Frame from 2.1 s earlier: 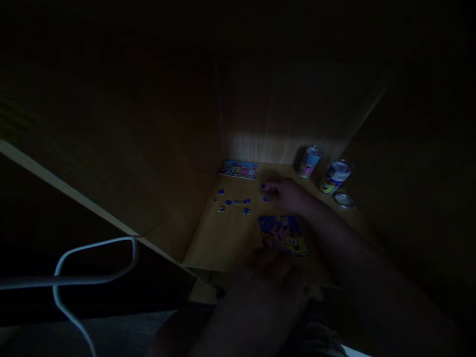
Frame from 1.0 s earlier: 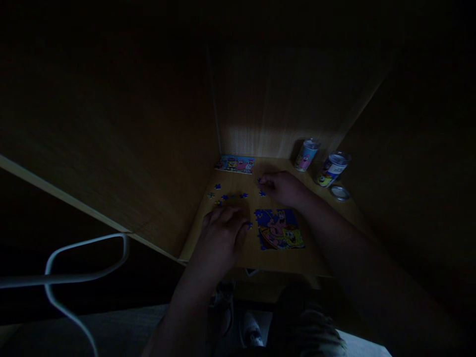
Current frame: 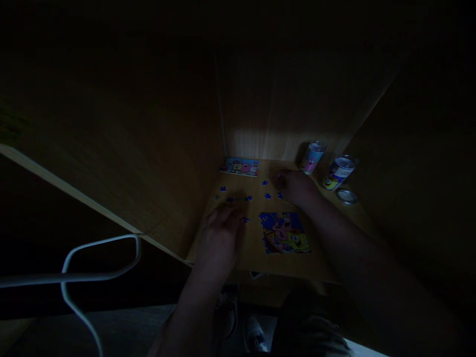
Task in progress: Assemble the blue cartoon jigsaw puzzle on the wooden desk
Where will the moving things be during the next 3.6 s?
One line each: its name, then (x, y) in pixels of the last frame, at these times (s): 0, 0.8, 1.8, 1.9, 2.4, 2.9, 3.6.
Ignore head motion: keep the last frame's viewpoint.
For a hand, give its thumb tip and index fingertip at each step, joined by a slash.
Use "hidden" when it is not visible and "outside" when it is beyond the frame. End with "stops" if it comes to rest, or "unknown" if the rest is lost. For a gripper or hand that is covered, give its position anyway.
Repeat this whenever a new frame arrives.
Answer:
small blue jigsaw piece: (268, 196) (268, 196) (264, 201) (264, 205) (263, 205) (264, 208) (262, 203)
left hand: (240, 222)/(246, 217) (274, 241)/(271, 222) (274, 242)/(275, 239) stops
right hand: (275, 180)/(275, 183) (269, 186)/(267, 188) (262, 204)/(262, 201) (263, 209)/(261, 205) (263, 206)/(262, 204) (264, 213)/(265, 208) (265, 212)/(261, 204)

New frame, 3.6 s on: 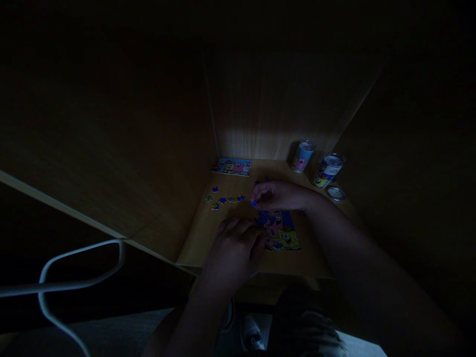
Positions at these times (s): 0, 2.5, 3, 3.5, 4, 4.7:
small blue jigsaw piece: (254, 203) (255, 212) (254, 214) (255, 210) (253, 215) (253, 217)
left hand: (263, 240)/(266, 238) (290, 322)/(295, 304) (269, 264)/(272, 252) (268, 262)/(272, 251) stops
right hand: (257, 212)/(252, 204) (254, 217)/(255, 213) (255, 217)/(255, 214) (253, 211)/(253, 209) (253, 217)/(253, 215) (254, 220)/(254, 217)

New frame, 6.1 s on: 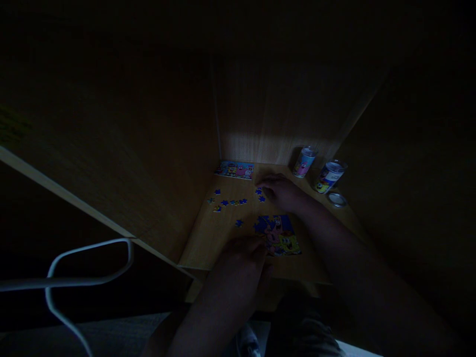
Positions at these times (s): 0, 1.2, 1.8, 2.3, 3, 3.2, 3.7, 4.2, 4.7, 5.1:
small blue jigsaw piece: (262, 198) (262, 198) hidden hidden (261, 196) (263, 192) (255, 189) (265, 179) (267, 181) hidden
right hand: (266, 190)/(256, 189) (270, 175)/(265, 178) (249, 209)/(242, 205) (254, 212)/(251, 208) (262, 199)/(260, 200) (265, 192)/(263, 197) (257, 193)/(256, 190) (265, 180)/(265, 179) (268, 184)/(265, 185) (263, 195)/(261, 193)

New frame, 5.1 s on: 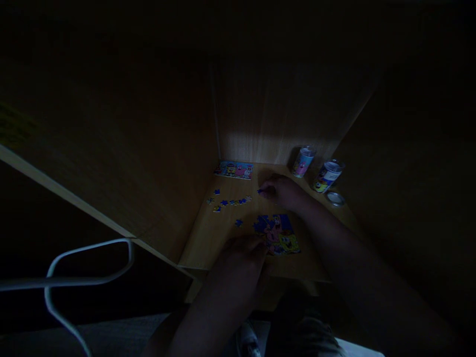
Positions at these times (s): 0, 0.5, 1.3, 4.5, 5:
small blue jigsaw piece: (260, 191) (253, 203) (256, 210) (262, 198) (262, 198)
right hand: (262, 195)/(260, 193) (256, 207)/(254, 203) (255, 210)/(255, 209) (314, 219)/(314, 228) (279, 189)/(280, 188)

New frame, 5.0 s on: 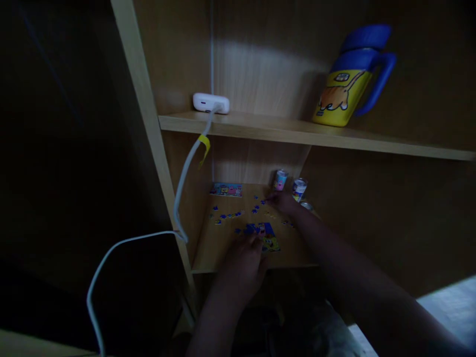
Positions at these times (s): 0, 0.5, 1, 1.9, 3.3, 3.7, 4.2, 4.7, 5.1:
small blue jigsaw piece: (257, 206) (257, 206) (257, 206) (257, 206) (260, 206) (259, 206) (258, 206) (259, 208) (263, 217)
left hand: (266, 258)/(269, 242) (265, 248)/(268, 241) stops
right hand: (267, 203)/(268, 203) (271, 204)/(271, 204) (271, 202)/(272, 203) (264, 205)/(264, 204) (262, 208)/(260, 208) (261, 208)/(263, 207) (260, 207)/(259, 208) (259, 211)/(260, 210) (264, 218)/(262, 217)

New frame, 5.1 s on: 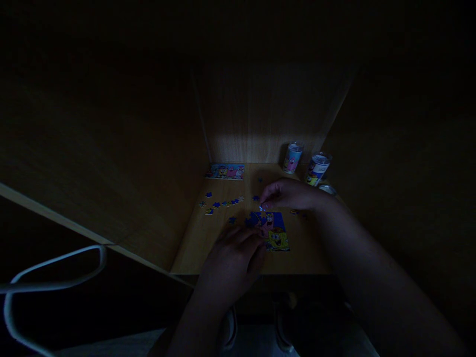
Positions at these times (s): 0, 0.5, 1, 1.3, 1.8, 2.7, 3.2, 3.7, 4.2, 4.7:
left hand: (262, 248)/(268, 245) (263, 248)/(268, 246) (262, 248)/(268, 246) (263, 248)/(269, 246) (265, 253)/(273, 242) (265, 253)/(272, 244) (265, 253)/(272, 248) (267, 257)/(272, 252) (242, 239)/(244, 227) (257, 246)/(262, 235)
right hand: (263, 208)/(261, 206) (263, 218)/(262, 215) (262, 218)/(262, 216) (252, 203)/(249, 202) (247, 207)/(250, 204) (250, 201)/(250, 199) (251, 195)/(255, 194) (260, 186)/(259, 189) (264, 189)/(261, 186) (266, 190)/(261, 192)

